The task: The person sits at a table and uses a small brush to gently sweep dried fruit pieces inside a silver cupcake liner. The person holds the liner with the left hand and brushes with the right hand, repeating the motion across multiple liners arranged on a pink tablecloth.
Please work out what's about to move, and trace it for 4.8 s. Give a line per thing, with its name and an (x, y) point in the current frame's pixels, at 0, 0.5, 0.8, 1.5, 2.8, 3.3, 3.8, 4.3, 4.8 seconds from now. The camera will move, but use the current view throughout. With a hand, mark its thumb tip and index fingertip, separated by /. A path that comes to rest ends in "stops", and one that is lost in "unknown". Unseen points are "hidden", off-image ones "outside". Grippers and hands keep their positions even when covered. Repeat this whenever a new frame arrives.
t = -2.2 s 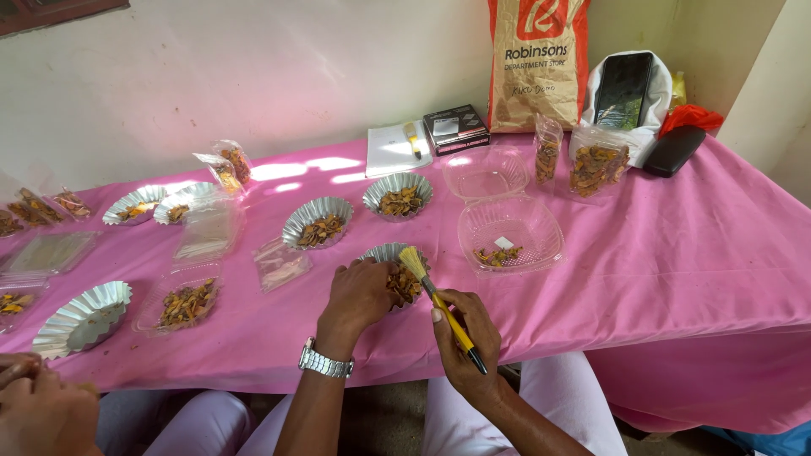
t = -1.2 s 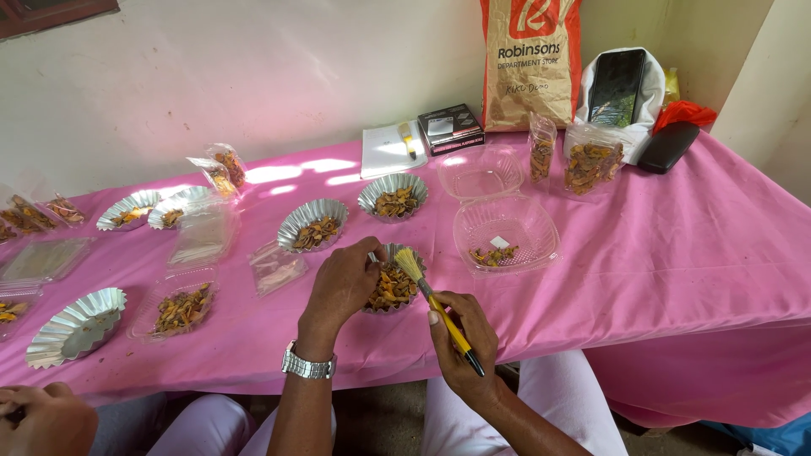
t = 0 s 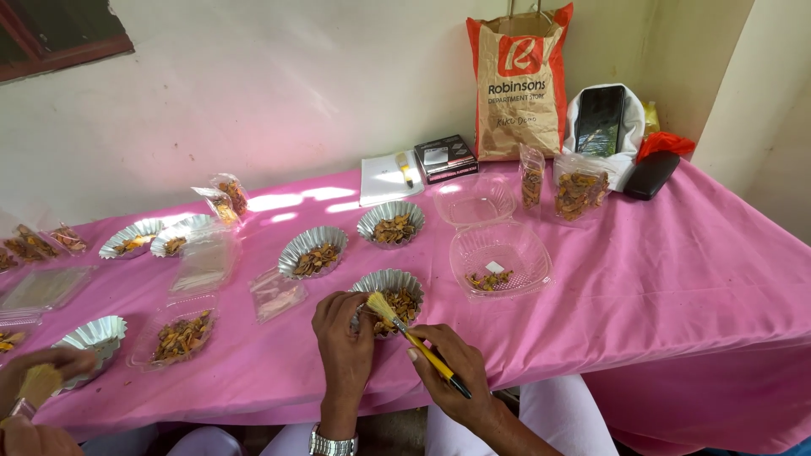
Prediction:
left hand: (364, 311)/(371, 296) (366, 307)/(371, 296) (357, 316)/(361, 303) (347, 322)/(350, 308) (355, 321)/(358, 306) (360, 319)/(363, 307) (354, 321)/(358, 308) stops

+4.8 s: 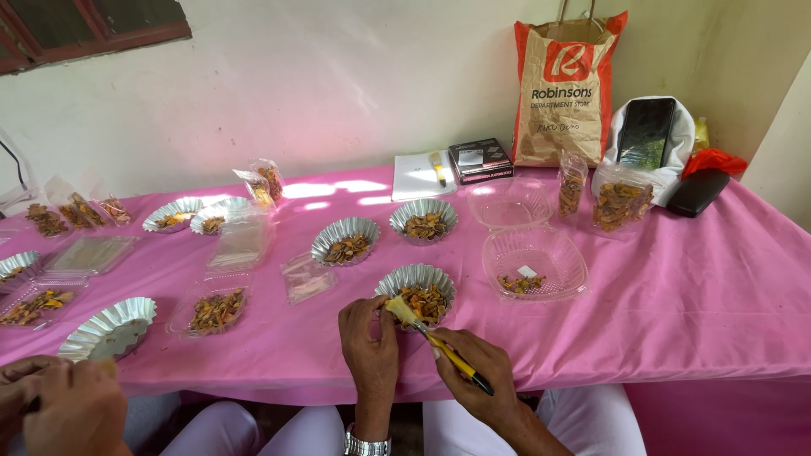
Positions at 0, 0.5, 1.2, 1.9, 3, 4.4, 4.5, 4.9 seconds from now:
yellow-handled brush: (438, 343) (440, 339) (438, 342) (449, 340) (449, 336) (461, 336) stops
orange dried fruit piece: (389, 305) (391, 301) (387, 306) (381, 298) (391, 297) (380, 291) (380, 289) (371, 286)
left hand: (383, 310)/(387, 298) (384, 310)/(387, 298) (386, 311)/(388, 298) (377, 300)/(378, 295) (386, 297)/(387, 302) (379, 293)/(384, 298) (377, 296)/(380, 296) (364, 288)/(375, 284)
right hand: (438, 350)/(433, 330) (439, 346)/(435, 327) (438, 351)/(433, 329) (445, 347)/(443, 328) (445, 343)/(443, 322) (454, 341)/(456, 320) stops

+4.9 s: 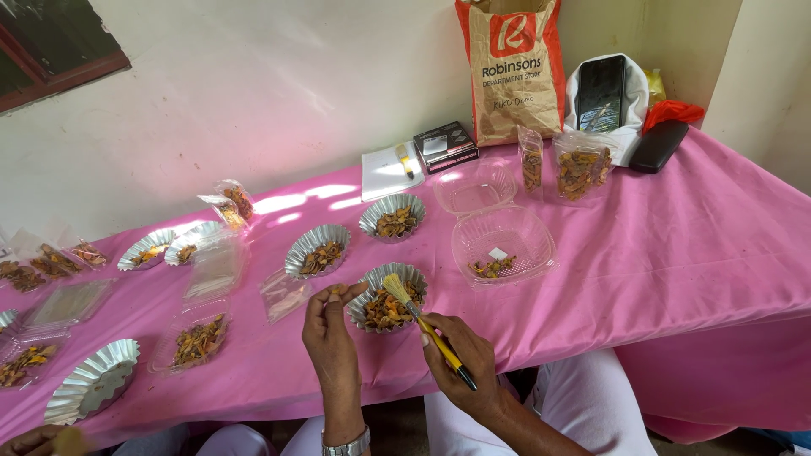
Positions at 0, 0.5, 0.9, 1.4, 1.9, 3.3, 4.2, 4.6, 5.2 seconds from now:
orange dried fruit piece: (340, 293) (357, 285) (358, 289) (359, 292) (369, 297) (383, 250) (502, 254) stops
left hand: (334, 296)/(344, 290) (359, 289)/(363, 292) (362, 290)/(356, 291) (359, 295)/(356, 296) (367, 302)/(365, 298) (388, 252)/(389, 253) (423, 221)/(428, 210) (376, 297)/(382, 298) (373, 298)/(375, 303)

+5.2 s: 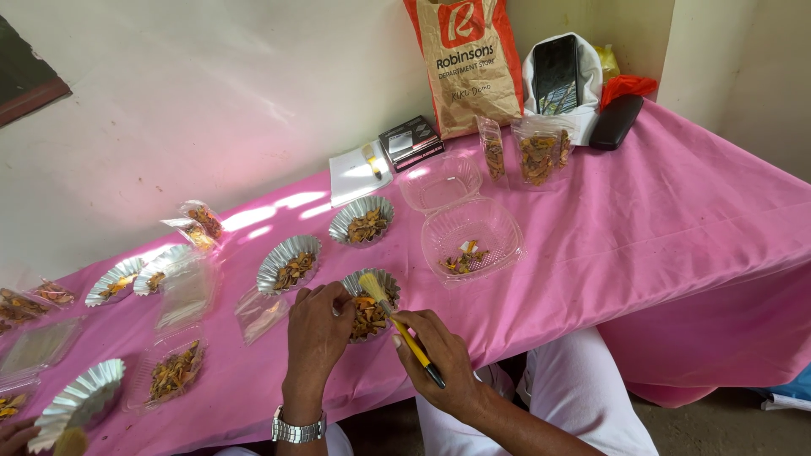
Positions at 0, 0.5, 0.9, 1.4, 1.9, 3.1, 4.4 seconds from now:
yellow-handled brush: (403, 329) (403, 332) (400, 331) (398, 336) (396, 335) (393, 343) (390, 340)
orange dried fruit piece: (355, 300) (353, 289) (351, 290) (352, 298) (349, 301) (340, 319) (344, 313)
left hand: (346, 306)/(348, 311) (340, 298)/(342, 305) (337, 303)/(339, 308) (288, 333)/(294, 323) (346, 317)/(342, 318) (340, 320)/(337, 311) (343, 318)/(337, 313)
right hand: (398, 339)/(394, 315) (401, 338)/(395, 318) (400, 339)/(393, 318) (395, 342)/(388, 321) (394, 340)/(386, 322) (389, 352)/(380, 330) (391, 348)/(383, 331)

